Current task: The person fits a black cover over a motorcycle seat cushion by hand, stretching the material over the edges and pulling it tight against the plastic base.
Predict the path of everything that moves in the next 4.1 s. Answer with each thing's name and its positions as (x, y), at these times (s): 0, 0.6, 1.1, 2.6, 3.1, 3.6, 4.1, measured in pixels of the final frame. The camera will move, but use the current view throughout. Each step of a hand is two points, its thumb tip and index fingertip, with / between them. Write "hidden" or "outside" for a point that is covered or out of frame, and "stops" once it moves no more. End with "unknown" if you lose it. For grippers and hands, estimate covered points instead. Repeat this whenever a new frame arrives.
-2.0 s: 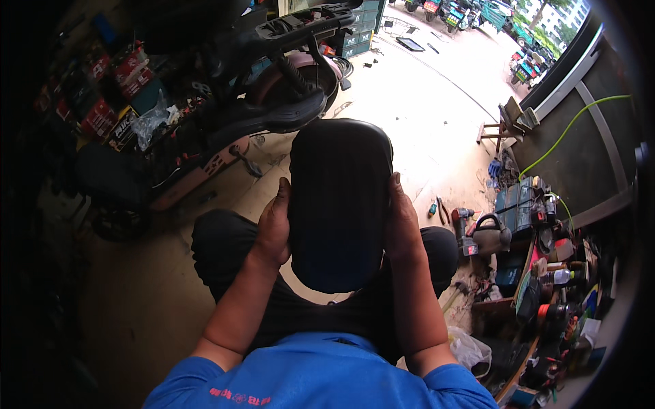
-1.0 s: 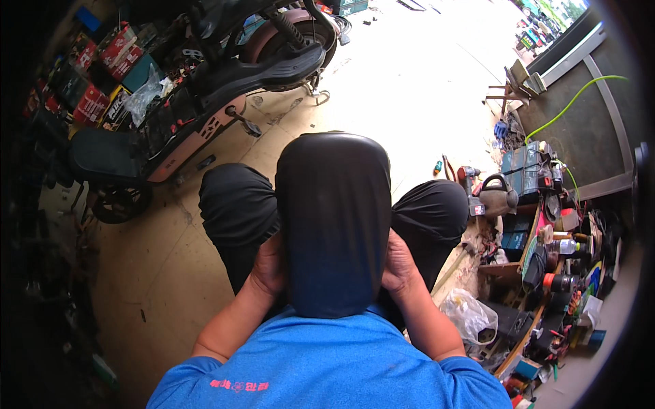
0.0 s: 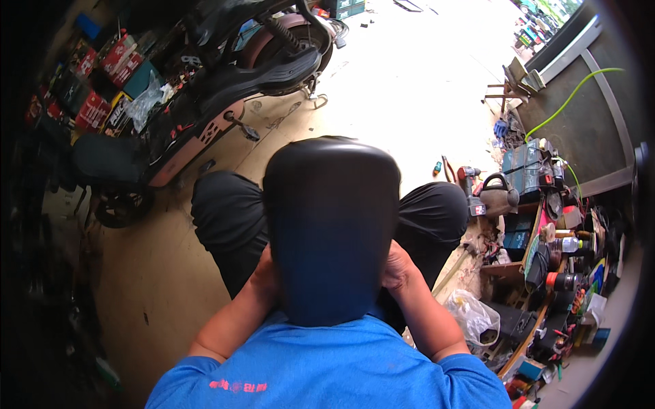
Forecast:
seat cushion with black cover: (331, 229) (301, 230) (304, 222) (283, 223) (287, 214) (357, 192) (333, 196)
left hand: (291, 239)/(312, 227) (284, 213)/(304, 206) (278, 227)/(298, 219) (292, 233)/(299, 226) (296, 211)/(303, 206) (347, 208)/(334, 200) (311, 224)/(307, 206)
right hand: (359, 239)/(340, 228) (341, 233)/(329, 233) (335, 225)/(324, 228) (339, 168)/(315, 183) (342, 168)/(324, 169) (390, 199)/(368, 182) (364, 178)/(366, 166)

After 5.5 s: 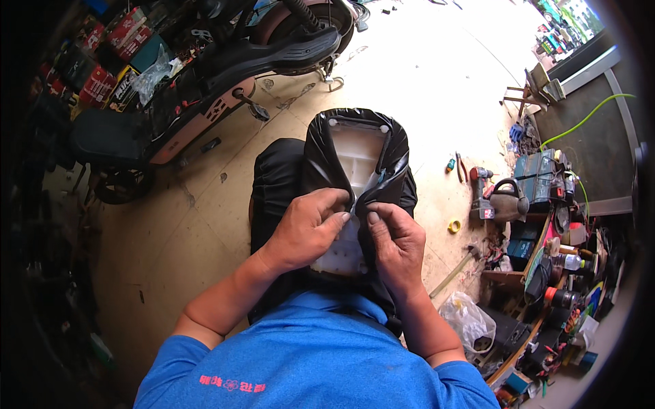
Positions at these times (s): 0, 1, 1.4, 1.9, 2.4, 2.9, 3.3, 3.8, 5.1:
seat cushion with black cover: (351, 196) (353, 198) (351, 197) (350, 200) (351, 200) (351, 202) (354, 202) (356, 203) (356, 238)
left hand: (346, 215)/(348, 199) (358, 209)/(350, 205) (343, 204)/(341, 208) (343, 204)/(341, 204) (353, 213)/(350, 210) (350, 210)/(342, 211) (347, 201)/(340, 204) (342, 194)/(337, 196) (352, 232)/(347, 224)
right hand: (369, 217)/(367, 211) (363, 221)/(367, 207) (368, 217)/(382, 199) (350, 223)/(358, 201) (361, 217)/(367, 200) (360, 184)/(366, 181) (371, 183)/(368, 170) (352, 207)/(349, 188) (362, 264)/(363, 247)

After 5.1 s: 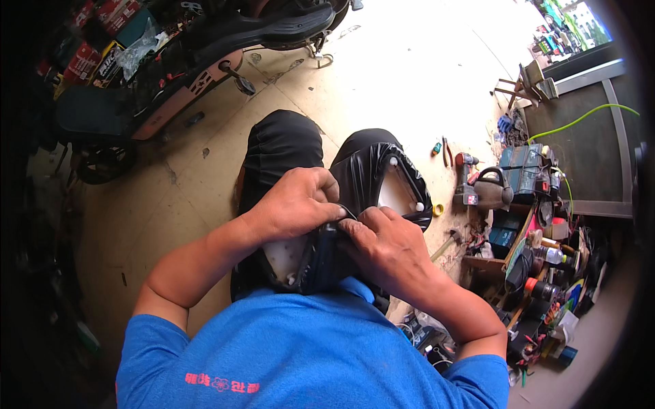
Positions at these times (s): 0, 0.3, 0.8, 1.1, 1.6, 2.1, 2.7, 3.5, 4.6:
seat cushion with black cover: (343, 217) (338, 222) (337, 227) (338, 230) (332, 226) (342, 217) (290, 196) (306, 215) (327, 173)
left hand: (338, 211)/(334, 201) (332, 243)/(337, 218) (330, 243)/(328, 235) (334, 244)/(335, 232) (334, 259)/(340, 237) (326, 225)/(324, 215) unknown
right hand: (349, 244)/(350, 226) (351, 242)/(351, 233) (347, 249)/(345, 232) (348, 248)/(354, 241) (351, 241)/(356, 243) (458, 194)/(466, 176) (325, 209)/(316, 178) (344, 276)/(312, 202) (342, 202)/(340, 179)

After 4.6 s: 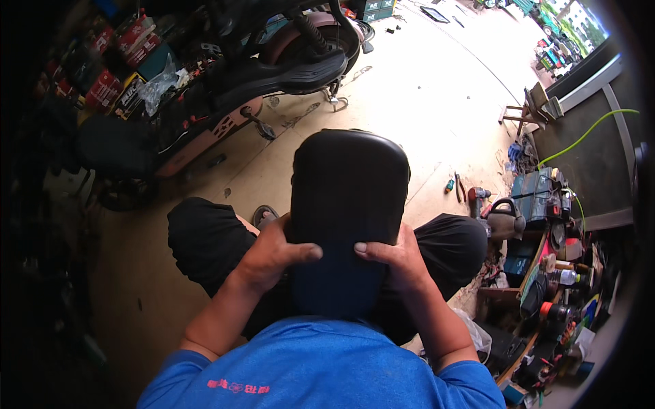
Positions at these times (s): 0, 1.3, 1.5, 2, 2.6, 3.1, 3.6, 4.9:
seat cushion with black cover: (345, 223) (356, 281) (363, 257) (362, 190) (382, 157) (489, 59) hidden hidden
left hand: (315, 249)/(325, 216) (333, 293)/(347, 290) (348, 285)/(367, 277) (353, 219)/(369, 210) (376, 165)/(389, 162) (502, 56)/(516, 68) unknown
right hand: (359, 249)/(357, 227) (378, 234)/(393, 209) (396, 216)/(404, 188) (375, 142)/(371, 136) (363, 137)/(351, 138) (452, 48)/(411, 58) unknown

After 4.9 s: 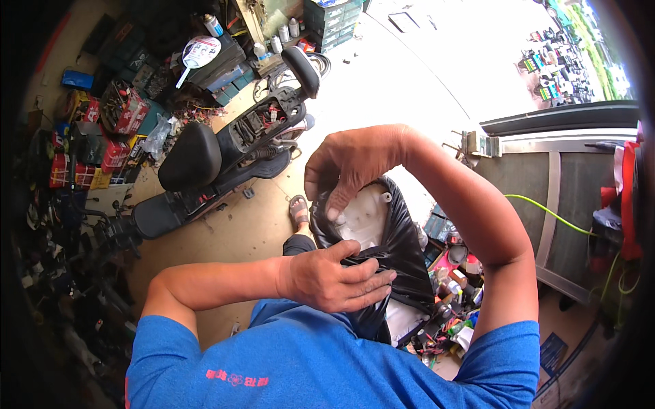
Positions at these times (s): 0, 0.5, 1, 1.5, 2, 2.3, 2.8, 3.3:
seat cushion with black cover: (374, 261) (392, 194) (417, 170) (417, 167) (405, 153) (365, 121) (370, 104) (371, 107)
left hand: (363, 295)/(382, 284) (393, 230)/(411, 214) (418, 211)/(436, 187) (414, 212)/(438, 190) (401, 193)/(421, 173) (357, 152)/(371, 130) (352, 129)/(364, 104) (354, 140)/(366, 110)
right hand: (331, 222)/(317, 203) (332, 163)/(323, 148) (368, 136)/(352, 141) (369, 149)/(353, 142) (387, 126)/(346, 92) (451, 73)/(433, 52) (445, 168)/(459, 127) (440, 163)/(443, 128)

